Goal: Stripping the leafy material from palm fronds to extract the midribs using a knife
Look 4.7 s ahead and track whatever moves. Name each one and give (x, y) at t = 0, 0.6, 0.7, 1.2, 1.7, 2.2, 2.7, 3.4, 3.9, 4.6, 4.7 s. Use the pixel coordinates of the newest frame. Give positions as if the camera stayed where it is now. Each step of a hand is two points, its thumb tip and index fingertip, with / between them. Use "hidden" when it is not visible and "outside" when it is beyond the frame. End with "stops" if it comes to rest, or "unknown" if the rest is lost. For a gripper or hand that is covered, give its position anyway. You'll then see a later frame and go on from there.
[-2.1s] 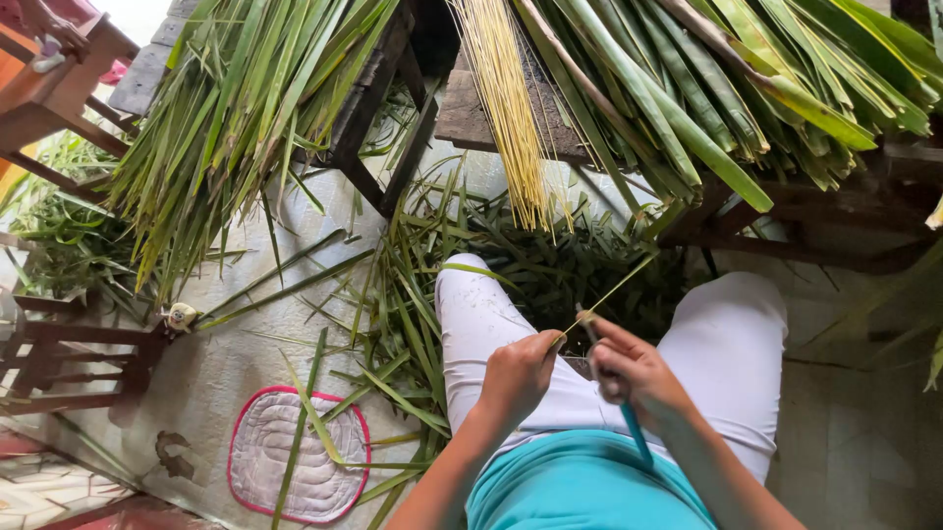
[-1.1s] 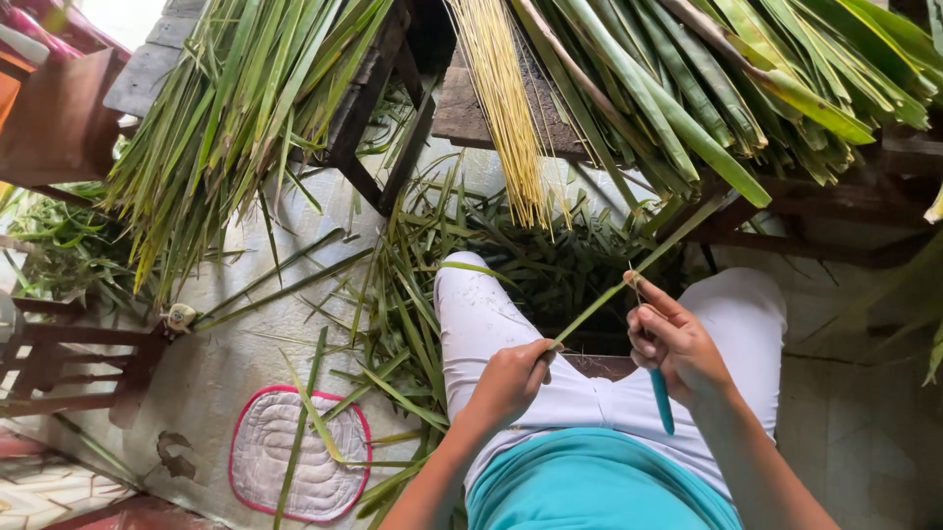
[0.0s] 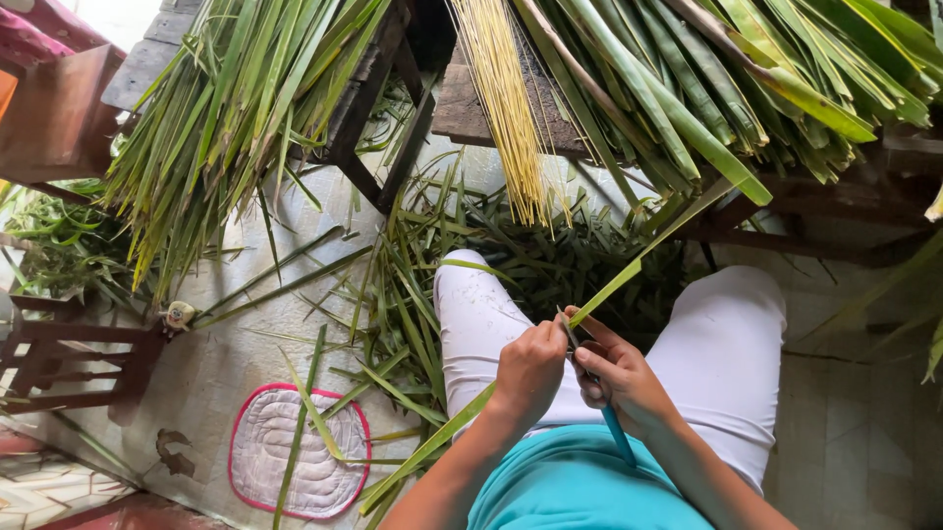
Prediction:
knife with teal handle: (598, 395) (599, 392) (599, 392) (604, 383) (613, 387) (651, 342) (612, 383) (616, 391) (683, 332) (670, 351) (635, 376)
green palm leaflet with midrib: (582, 315) (583, 315) (583, 315) (601, 320) (589, 309) (604, 306) (600, 299) (593, 302) (605, 308) (596, 307) (597, 300)
left hand: (553, 339)/(558, 321) (559, 338)/(564, 319) (560, 339)/(564, 323) (574, 343)/(575, 340) (577, 341)/(579, 359) (565, 353)/(570, 351) (572, 335)/(574, 328) (569, 338)/(576, 357) (547, 362)/(555, 380) (543, 352)/(549, 346) (545, 347)/(552, 337)
right hand: (579, 356)/(568, 312) (582, 355)/(571, 306) (581, 354)/(570, 305) (586, 354)/(572, 314) (591, 352)/(580, 317) (640, 293)/(634, 262) (594, 346)/(586, 308) (596, 362)/(575, 325) (675, 290)/(660, 251) (659, 300)/(649, 259) (616, 333)/(606, 294)

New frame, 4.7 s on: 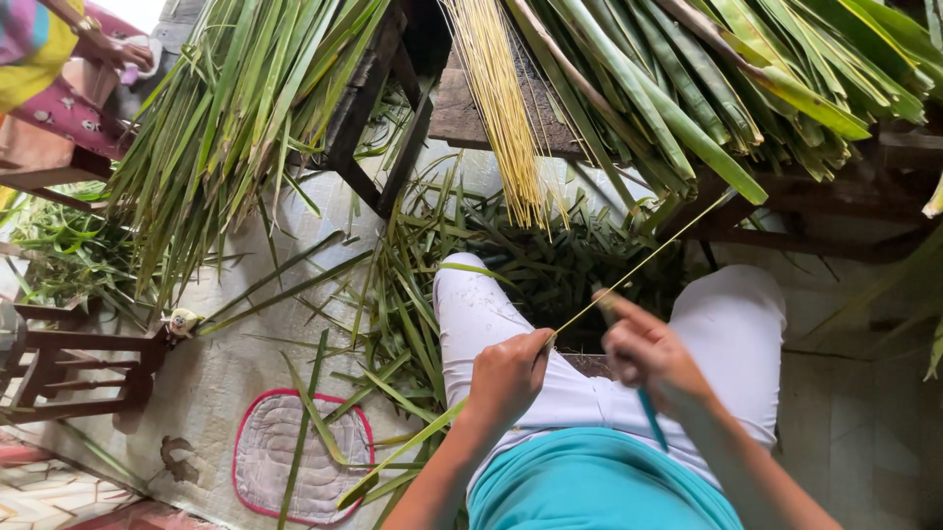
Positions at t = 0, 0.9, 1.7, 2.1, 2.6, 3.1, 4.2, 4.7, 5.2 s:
knife with teal handle: (635, 375) (619, 381) (597, 396) (597, 382) (609, 373) (680, 318) (636, 361) (666, 355) (633, 371)
green palm leaflet with midrib: (597, 300) (603, 296) (638, 269) (649, 274) (633, 257) (654, 247) (650, 245) (650, 277) (649, 268)
left hand: (545, 347)/(552, 338) (553, 347)/(561, 336) (553, 333)/(562, 314) (563, 337)/(569, 315) (572, 339)/(579, 330) (545, 348)/(550, 339) (556, 344)/(564, 347) (553, 354)/(562, 368) (560, 345)/(566, 331)
right hand: (615, 333)/(606, 294) (602, 341)/(590, 303) (581, 362)/(571, 316) (583, 339)/(574, 304) (594, 339)/(587, 310) (674, 277)/(671, 243) (622, 324)/(611, 288) (659, 310)/(643, 276) (618, 334)/(605, 299)

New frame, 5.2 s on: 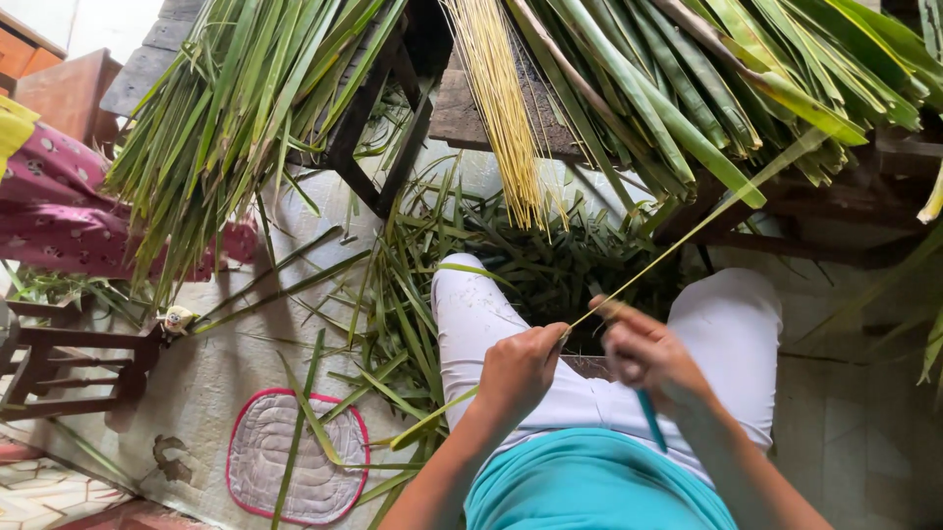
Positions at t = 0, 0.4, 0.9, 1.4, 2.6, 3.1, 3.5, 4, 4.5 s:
knife with teal handle: (632, 371) (619, 390) (701, 325) (626, 383) (608, 381) (638, 363) (632, 364) (661, 361) (618, 367)
green palm leaflet with midrib: (648, 268) (663, 239) (664, 266) (683, 206) (720, 200) (685, 212) (701, 197) (703, 233) (713, 239)
left hand: (559, 345)/(566, 331) (566, 341)/(567, 354) (534, 352)/(542, 366) (567, 325)/(577, 342) (578, 341)/(578, 338) (577, 347)/(582, 344) (567, 342)/(568, 337) (567, 358)/(569, 355) (581, 367)/(584, 354)
right hand: (617, 333)/(604, 299) (600, 349)/(587, 316) (701, 282)/(686, 249) (612, 343)/(607, 301) (594, 351)/(581, 308) (622, 324)/(617, 298) (614, 329)/(610, 289) (657, 317)/(645, 282) (600, 337)/(598, 314)

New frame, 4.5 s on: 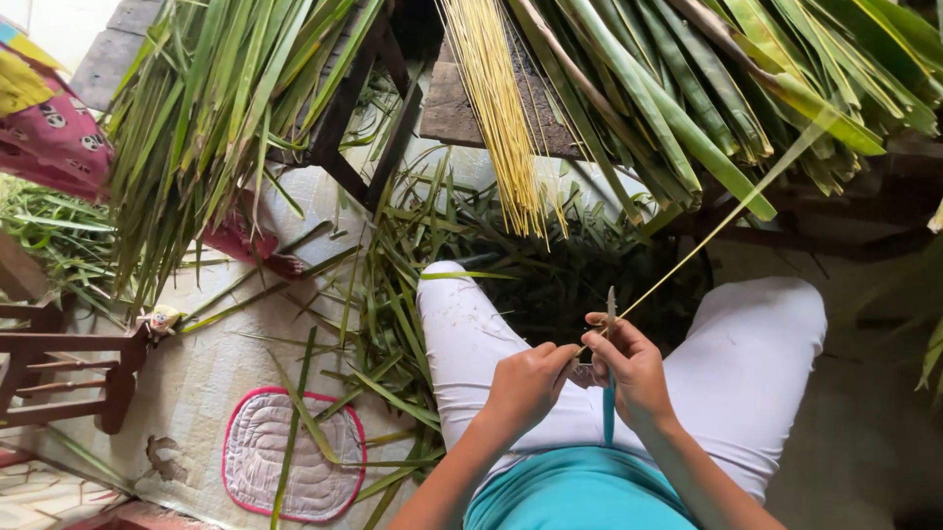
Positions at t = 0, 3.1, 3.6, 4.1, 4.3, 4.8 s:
knife with teal handle: (610, 368) (697, 294) (735, 297) (844, 274) (843, 289) (831, 353)
green palm leaflet with midrib: (707, 238) (700, 201) (758, 194) (905, 181) (906, 184) (881, 231)
right hand: (592, 337)/(590, 314) (673, 287)/(666, 264) (710, 282)/(703, 256) (817, 256)/(818, 222) (818, 263)/(814, 229) (805, 324)/(792, 279)

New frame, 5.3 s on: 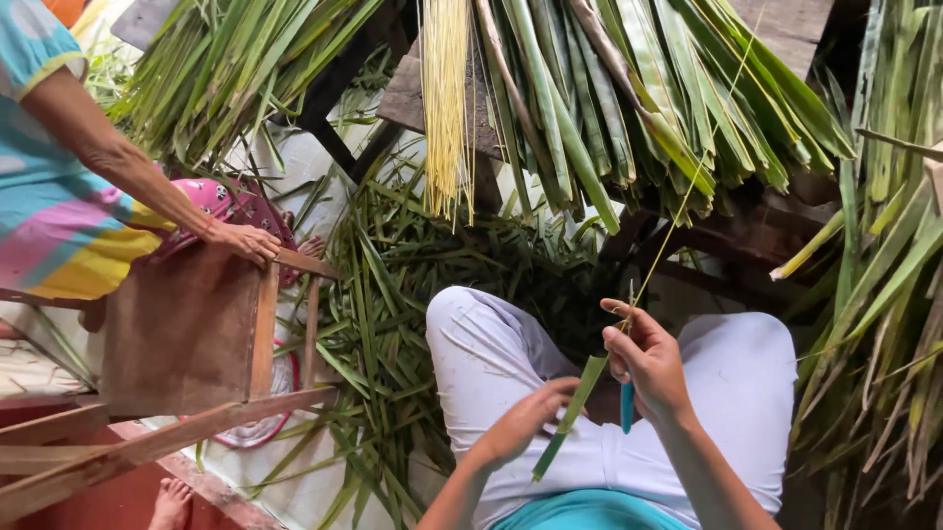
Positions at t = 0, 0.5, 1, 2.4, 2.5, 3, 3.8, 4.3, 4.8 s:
knife with teal handle: (628, 361) (606, 412) (596, 412) (585, 420) (587, 419) (580, 392) (584, 401) (601, 380) (622, 362)
green palm leaflet with midrib: (663, 244) (581, 266) (598, 259) (608, 258) (597, 256) (582, 252) (595, 248) (596, 252) (618, 251)
left hand: (557, 399)/(576, 396) (555, 390)/(571, 372) (549, 375)/(564, 386) (542, 380)/(544, 398) (541, 380)/(543, 400) (551, 391)/(558, 393) (539, 381)/(547, 393) (527, 402)/(545, 414) (525, 411)/(531, 431)
right hand: (609, 332)/(606, 302) (587, 383)/(573, 337) (578, 386)/(566, 346) (566, 402)/(546, 373) (568, 399)/(549, 370) (565, 375)/(555, 342) (563, 380)/(545, 347) (580, 353)/(560, 320) (600, 333)/(575, 304)

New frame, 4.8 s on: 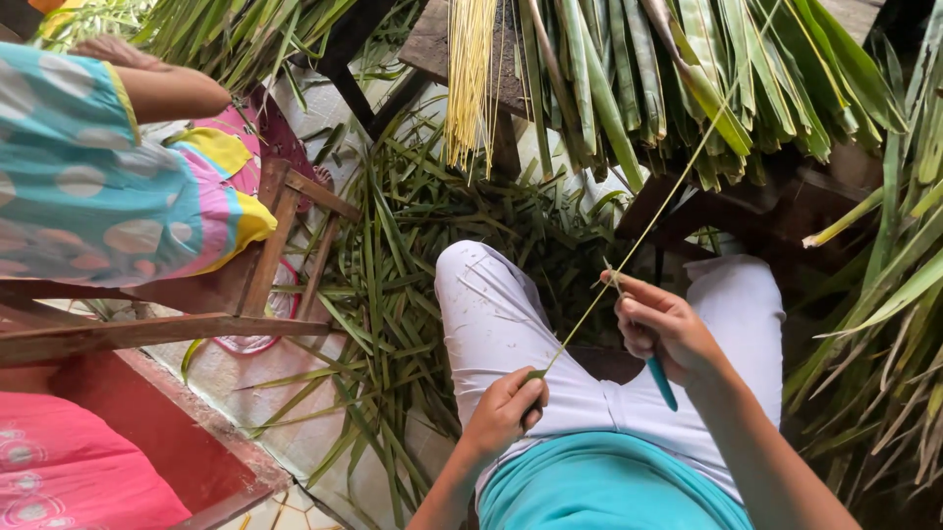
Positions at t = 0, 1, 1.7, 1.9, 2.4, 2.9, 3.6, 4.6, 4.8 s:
knife with teal handle: (642, 342) (592, 395) (615, 393) (609, 399) (624, 377) (613, 375) (637, 341) (632, 353) (636, 360)
green palm leaflet with midrib: (648, 228) (571, 277) (481, 294) (447, 354) (495, 356) (570, 351) (568, 363) (555, 332) (495, 340)
left hand: (538, 383)/(543, 404) (538, 377)/(551, 360) (537, 331)/(551, 323) (542, 341)/(544, 330) (581, 405)/(593, 393) (577, 352)/(587, 352) (573, 374)/(583, 367) (528, 363)/(538, 352) (503, 347)/(512, 337)
right hand: (622, 311)/(598, 281) (569, 367)/(548, 336) (597, 357)/(580, 323) (591, 370)/(571, 335) (614, 346)/(600, 317) (598, 359)/(589, 314) (614, 333)/(625, 266) (621, 312)/(594, 284) (620, 318)/(593, 294)

